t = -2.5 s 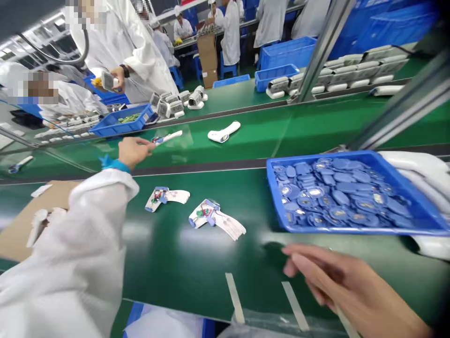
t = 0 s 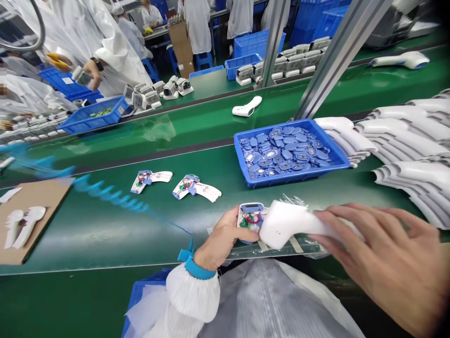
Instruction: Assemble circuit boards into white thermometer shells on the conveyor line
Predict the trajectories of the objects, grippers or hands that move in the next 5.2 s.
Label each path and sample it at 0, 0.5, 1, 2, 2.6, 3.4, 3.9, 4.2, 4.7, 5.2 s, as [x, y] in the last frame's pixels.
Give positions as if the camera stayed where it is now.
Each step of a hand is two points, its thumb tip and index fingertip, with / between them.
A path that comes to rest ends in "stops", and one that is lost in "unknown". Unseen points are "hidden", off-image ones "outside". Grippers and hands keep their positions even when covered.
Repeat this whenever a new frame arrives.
thermometer half with circuit board: [252, 218] [247, 208] [257, 218] [240, 222] [246, 214] [237, 208] [236, 212] [238, 202] [251, 220] [247, 238]
white thermometer shell: [292, 222] [264, 225] [265, 228] [240, 225] [247, 217] [238, 211] [236, 212] [238, 202] [253, 223] [247, 235]
blue oval battery cap: hidden hidden hidden hidden hidden hidden [248, 185] [251, 187] [269, 221] [291, 260]
left hand: [258, 238]/[262, 213] [246, 206]/[259, 211] [272, 237]/[261, 224] [244, 227]/[245, 217] [259, 225]/[250, 215] [229, 217]/[227, 213] [244, 194]/[244, 203] [246, 201]/[244, 195] [242, 207]/[239, 220] [229, 225]/[234, 233]
right hand: [315, 231]/[313, 219] [288, 223]/[280, 213] [280, 229]/[272, 215] [231, 191]/[243, 217] [239, 184]/[247, 205] [251, 155]/[250, 157] [251, 187]/[246, 188] [251, 190]/[248, 184] [269, 222]/[263, 216] [260, 232]/[264, 256]

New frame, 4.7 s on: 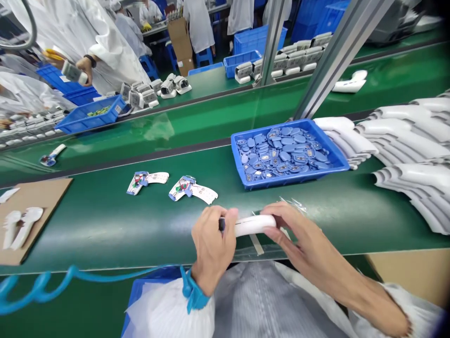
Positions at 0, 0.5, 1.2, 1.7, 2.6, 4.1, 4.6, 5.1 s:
thermometer half with circuit board: [246, 223] [242, 247] [211, 230] [226, 106] stops
white thermometer shell: [247, 227] [242, 243] [211, 231] [226, 106] stops
thermometer half with circuit board: [191, 190] [191, 190] [191, 190] [188, 187] [246, 217] [245, 211] [237, 205] [227, 220]
white thermometer shell: hidden hidden hidden hidden hidden hidden [246, 216] [228, 221]
blue oval battery cap: [264, 226] [285, 266] [244, 224] hidden hidden hidden hidden hidden
left hand: [236, 211]/[234, 224] [223, 230]/[228, 237] [200, 204]/[190, 222] [152, 131]/[149, 137] [242, 210]/[237, 216] [244, 208]/[240, 207] [243, 213]/[239, 208] unknown
right hand: [263, 227]/[258, 221] [255, 236]/[259, 260] [248, 223]/[245, 212] [200, 195]/[202, 193] [294, 203]/[297, 206] unknown

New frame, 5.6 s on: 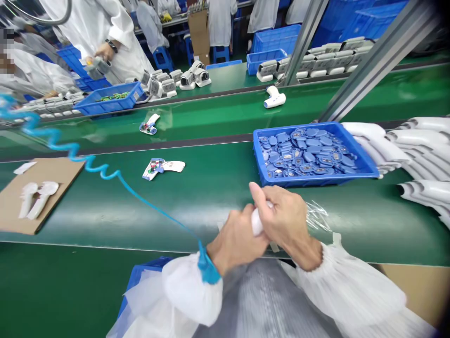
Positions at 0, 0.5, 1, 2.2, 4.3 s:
thermometer half with circuit board: [257, 220] [247, 200] [225, 174] [273, 193] [259, 95]
white thermometer shell: [258, 222] [249, 204] [225, 174] [275, 196] [259, 95]
thermometer half with circuit board: [149, 125] [149, 125] [149, 125] [149, 125] [222, 108]
left hand: [271, 230]/[262, 218] [233, 213]/[232, 196] [216, 185]/[208, 186] [249, 187]/[245, 202] [190, 122]/[185, 129]
right hand: [255, 184]/[264, 210] [266, 154]/[269, 154] [273, 147]/[271, 149] [283, 204]/[276, 201] [221, 123]/[227, 119]

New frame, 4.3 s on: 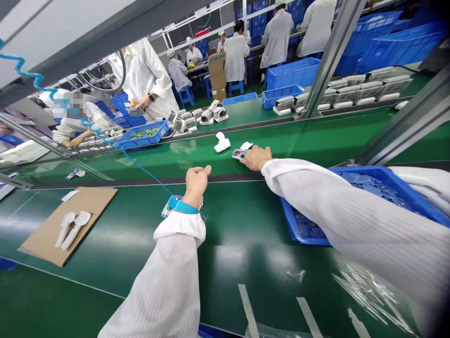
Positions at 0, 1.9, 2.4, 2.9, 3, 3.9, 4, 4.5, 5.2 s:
thermometer half with circuit board: [243, 151] [305, 303] [308, 296] [290, 323] [287, 314] [272, 264] [269, 253] [273, 252] [287, 279]
white thermometer shell: hidden [349, 294] [307, 294] [284, 302] [282, 297] [270, 261] [266, 248] [269, 248] [285, 279]
blue oval battery cap: hidden hidden hidden hidden hidden hidden [301, 200] [296, 255] hidden
left hand: [211, 163]/[205, 169] [304, 279]/[298, 272] [324, 316]/[297, 291] [297, 317]/[302, 316] [295, 315]/[298, 303] [256, 271]/[256, 260] [256, 262]/[253, 256] [286, 269]/[278, 263] [269, 256]/[266, 274]
right hand: [240, 161]/[247, 156] [393, 330]/[379, 303] [321, 315]/[315, 286] [271, 263]/[293, 296] [279, 264]/[301, 301] [298, 202]/[296, 200] [302, 202]/[297, 198] [296, 259]/[282, 246] [318, 302]/[311, 295]

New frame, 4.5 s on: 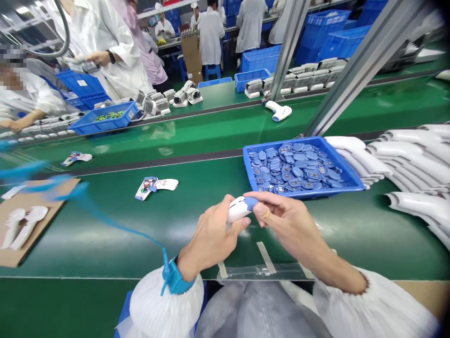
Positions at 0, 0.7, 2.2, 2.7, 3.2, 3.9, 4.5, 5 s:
thermometer half with circuit board: [237, 208] [251, 229] [280, 130] stops
white thermometer shell: [237, 210] [253, 233] [280, 130] stops
thermometer half with circuit board: [77, 158] [77, 158] [77, 158] [153, 158] [192, 159] [269, 237] [226, 203] [266, 222]
left hand: [245, 218]/[240, 215] [233, 211]/[232, 226] [175, 131]/[175, 140] unknown
right hand: [250, 204]/[243, 200] [265, 234]/[262, 232] unknown

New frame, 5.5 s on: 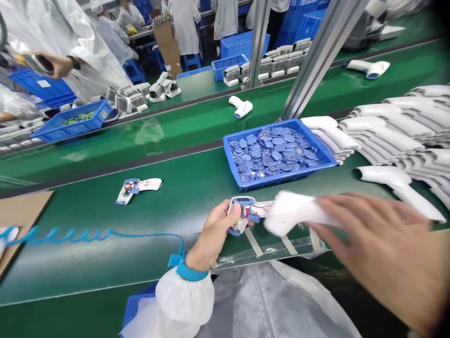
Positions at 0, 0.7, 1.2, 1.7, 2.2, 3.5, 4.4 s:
thermometer half with circuit board: [247, 212] [247, 219] [246, 228] [227, 233] [216, 240] [217, 200] [216, 232]
white thermometer shell: [295, 211] [254, 226] [249, 232] [238, 228] [232, 231] [225, 200] [220, 230]
left hand: [241, 201]/[250, 204] [259, 235]/[251, 218] [261, 244]/[247, 236] [247, 236]/[245, 222] [244, 234]/[235, 225] [229, 201]/[230, 194] [195, 200]/[200, 209]
right hand: [318, 221]/[319, 207] [254, 229]/[258, 220] [245, 233]/[244, 223] [226, 203]/[243, 227] [218, 194]/[233, 219] [231, 196]/[222, 194] [241, 208]/[251, 229]

